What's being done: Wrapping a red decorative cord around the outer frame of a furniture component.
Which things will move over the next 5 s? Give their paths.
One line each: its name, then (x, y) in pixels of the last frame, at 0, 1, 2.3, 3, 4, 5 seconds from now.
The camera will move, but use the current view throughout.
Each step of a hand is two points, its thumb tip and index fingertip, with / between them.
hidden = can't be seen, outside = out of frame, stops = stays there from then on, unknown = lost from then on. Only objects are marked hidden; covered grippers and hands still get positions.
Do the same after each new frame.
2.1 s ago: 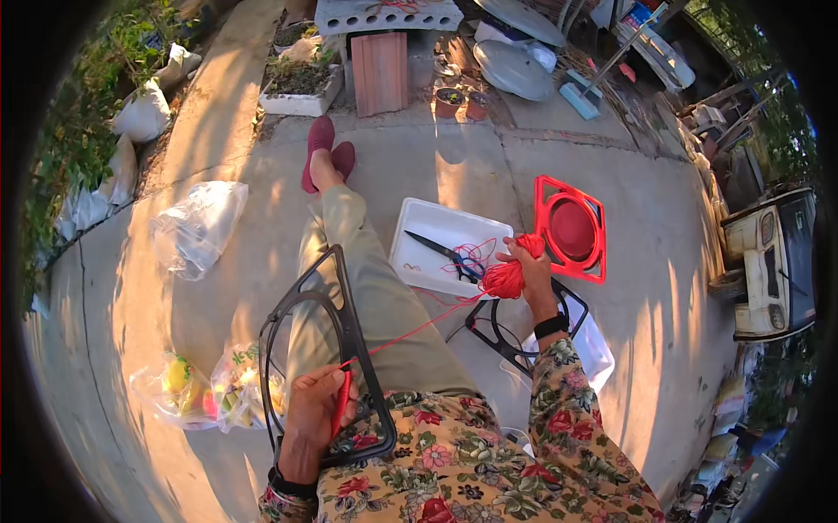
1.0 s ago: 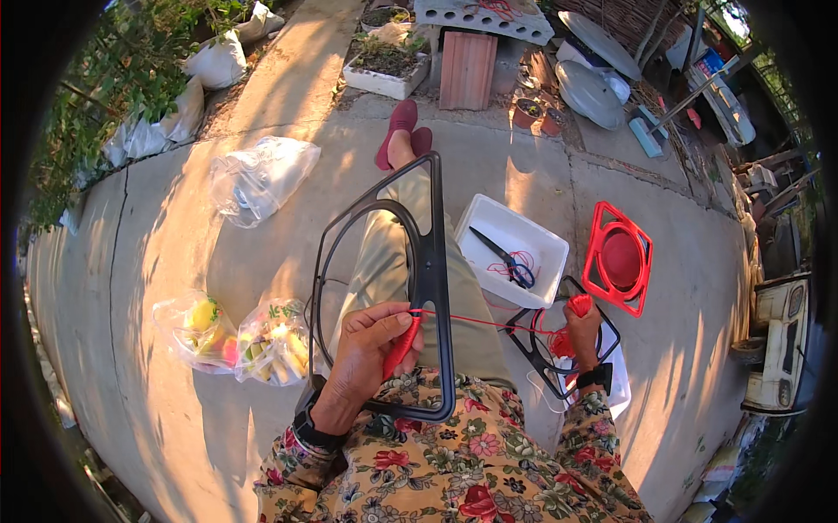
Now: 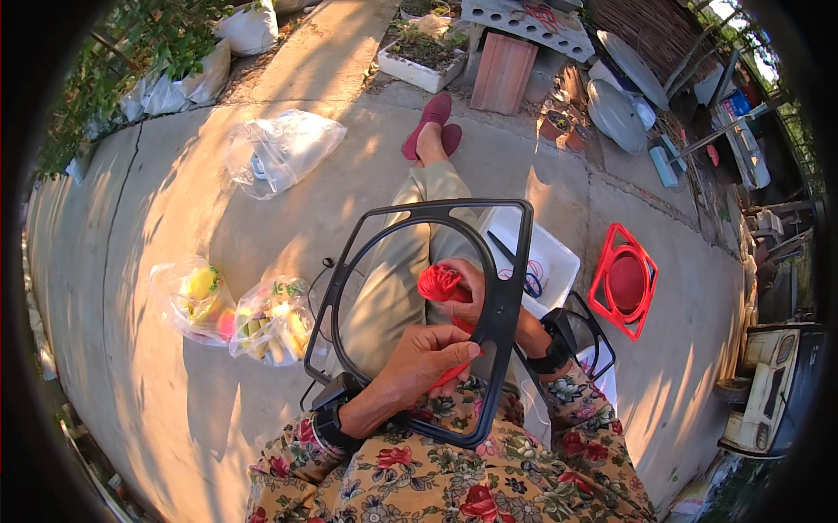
black plastic frame with round opening: (416, 311) (388, 308) (370, 322) (405, 320) (398, 307) (377, 310)
bundle of red cord: (445, 285) (432, 276) (551, 362) (752, 287) (479, 331) (436, 321)
left hand: (476, 347)/(477, 354) (466, 339)/(462, 352) (473, 354)/(474, 356) (456, 337)/(466, 343) (456, 310)/(460, 317) (427, 293)/(438, 294)
right hand: (445, 307)/(441, 264) (431, 283)/(436, 259) (575, 136)/(530, 310) (796, 189)/(791, 153) (490, 355)/(461, 344) (480, 336)/(479, 328)

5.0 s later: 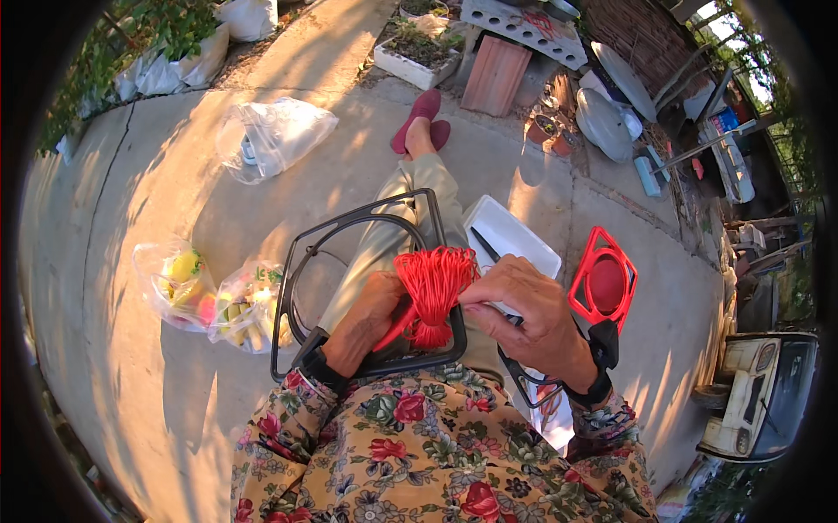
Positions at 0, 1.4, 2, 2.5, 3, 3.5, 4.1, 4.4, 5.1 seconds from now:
black plastic frame with round opening: (367, 288) (382, 287) (382, 286) (395, 303) (429, 309) (409, 295) (398, 304) (399, 293) (388, 284)
bundle of red cord: (433, 290) (549, 309) (540, 373) (550, 354) (426, 270) (446, 266) (428, 268) (446, 259) (456, 303)
left hand: (418, 274)/(429, 276) (430, 288)/(440, 301) (433, 290)/(435, 313) (456, 324)/(454, 333) (488, 355)/(484, 358) (463, 349)/(459, 351) (457, 356)/(439, 354) (451, 339)/(447, 342) (432, 316)/(438, 316)
right hand: (475, 311)/(475, 302) (581, 286)/(563, 279) (531, 375)/(540, 363) (541, 344)/(552, 335) (424, 290)/(437, 242) (524, 305)/(523, 297) (412, 264)/(423, 243) (459, 290)/(447, 237) (441, 361)/(422, 347)

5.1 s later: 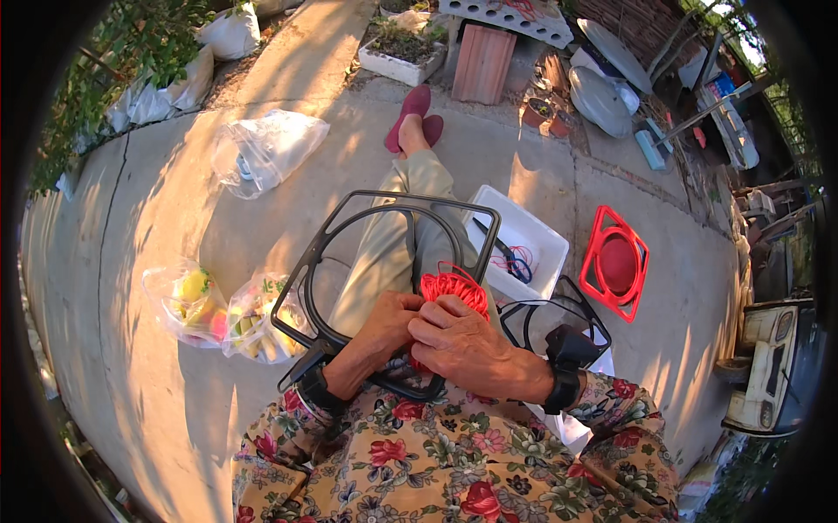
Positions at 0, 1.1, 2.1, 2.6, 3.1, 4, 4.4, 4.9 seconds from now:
bundle of red cord: (450, 301) (418, 309) (482, 318) (521, 317) (495, 313) (563, 345) (548, 328) (526, 325)
left hand: (431, 315)/(437, 315) (415, 303)/(422, 296) (426, 307)/(432, 311) (426, 311)/(431, 315) (415, 302)/(419, 312) (389, 273)/(395, 287) (397, 291)/(400, 301) (417, 310)/(423, 318)
right hand: (441, 360)/(421, 348) (439, 362)/(427, 332) (501, 340)/(510, 315) (507, 334)/(524, 305) (483, 337)/(495, 311) (585, 320)/(569, 333) (550, 307)/(548, 317) (520, 308)/(520, 314)

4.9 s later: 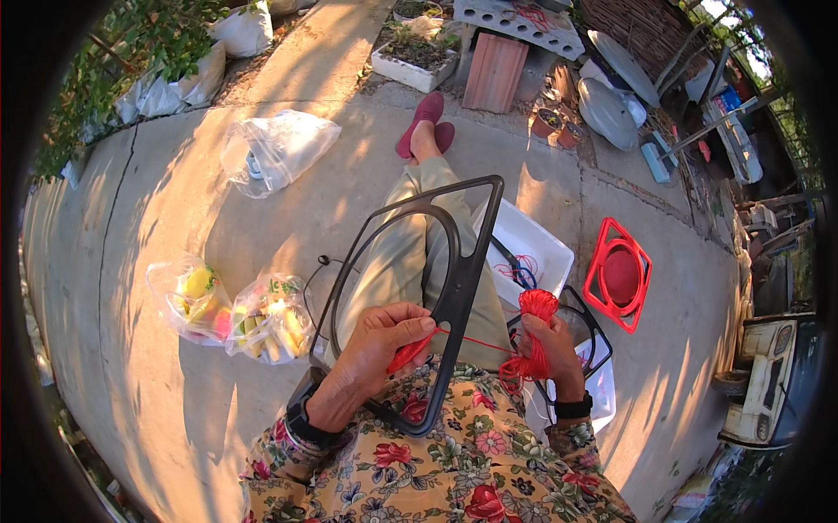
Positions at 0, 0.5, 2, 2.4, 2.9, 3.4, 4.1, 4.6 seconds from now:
black plastic frame with round opening: (403, 298) (415, 315) (367, 277) stops
bundle of red cord: (533, 335) (434, 286) (415, 267) (392, 247) (434, 314) (431, 310) (443, 325) (439, 324)
left hand: (430, 318)/(436, 325) (452, 348)/(457, 352) (436, 306)/(440, 312) (433, 300)/(437, 309) (426, 299)/(432, 302) (425, 295)/(429, 301) (440, 305)/(444, 307) (441, 302)/(446, 303)
right hand: (528, 317)/(527, 324) (439, 315)/(430, 281) (409, 269)/(425, 245) (393, 245)/(398, 216) (440, 336)/(443, 293) (446, 325)/(430, 302) (450, 352)/(433, 349) (450, 341)/(440, 333)

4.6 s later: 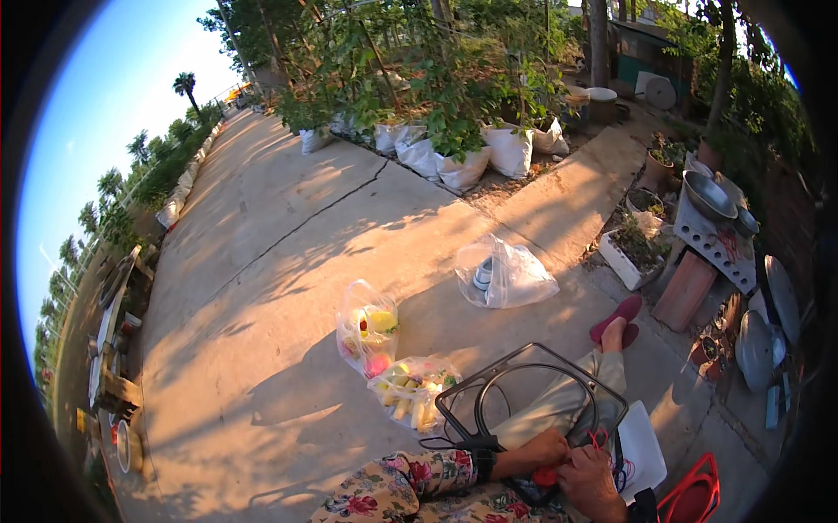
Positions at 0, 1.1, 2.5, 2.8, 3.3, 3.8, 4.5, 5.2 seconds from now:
black plastic frame with round opening: (530, 413) (520, 422) (555, 423) (554, 427) (555, 428) (554, 439) (555, 441) (564, 433)
bundle of red cord: (566, 464) (579, 438) (634, 478) (646, 512) outside outside outside outside
left hand: (567, 455)/(568, 458) (562, 442)/(565, 447) (568, 444)/(568, 452) (569, 447)/(570, 453) (575, 447)/(573, 454) (571, 461)/(570, 467) (585, 462)/(570, 487) (584, 468)/(582, 480)
right hand: (564, 479)/(562, 470) (583, 477)/(588, 470) (665, 489)/(658, 474) (682, 491)/(667, 488) (601, 522)/(591, 522) (593, 522)/(587, 520) outside (607, 514)/(600, 517)

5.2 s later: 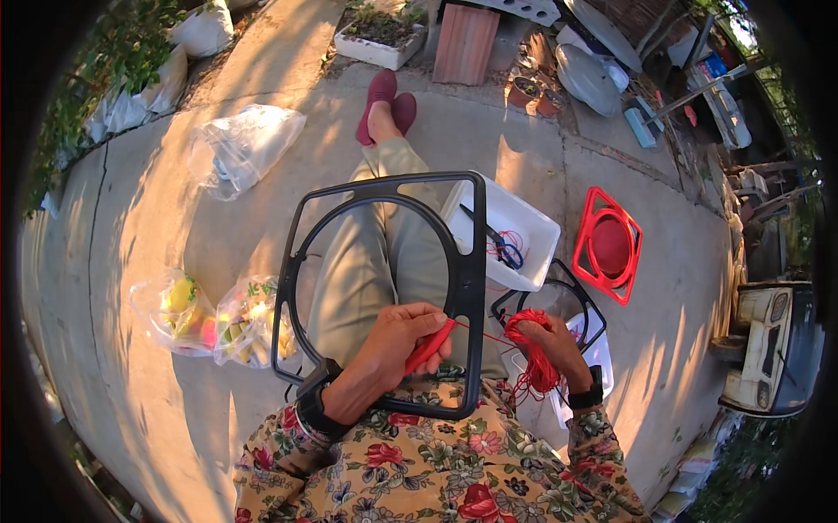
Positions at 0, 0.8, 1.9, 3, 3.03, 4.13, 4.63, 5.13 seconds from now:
black plastic frame with round opening: (380, 288) (378, 290) (364, 303) (404, 313) (405, 313) (353, 314) (342, 305) (343, 301)
bundle of red cord: (534, 350) (526, 350) (410, 255) (502, 217) (501, 221) (380, 274) (381, 270) (335, 262)
left hand: (441, 313)/(451, 325) (443, 325)/(455, 332) (431, 351)/(439, 355) (472, 320)/(480, 350) (473, 322)/(480, 350) (412, 327)/(416, 350) (418, 316)/(417, 337) (414, 314)/(415, 332)
right hand: (523, 325)/(519, 327) (517, 322)/(512, 326) (396, 252)/(416, 247) (486, 197)/(505, 202) (484, 201)/(501, 204) (382, 275)/(390, 250) (415, 231)/(421, 217) (336, 276)/(347, 257)

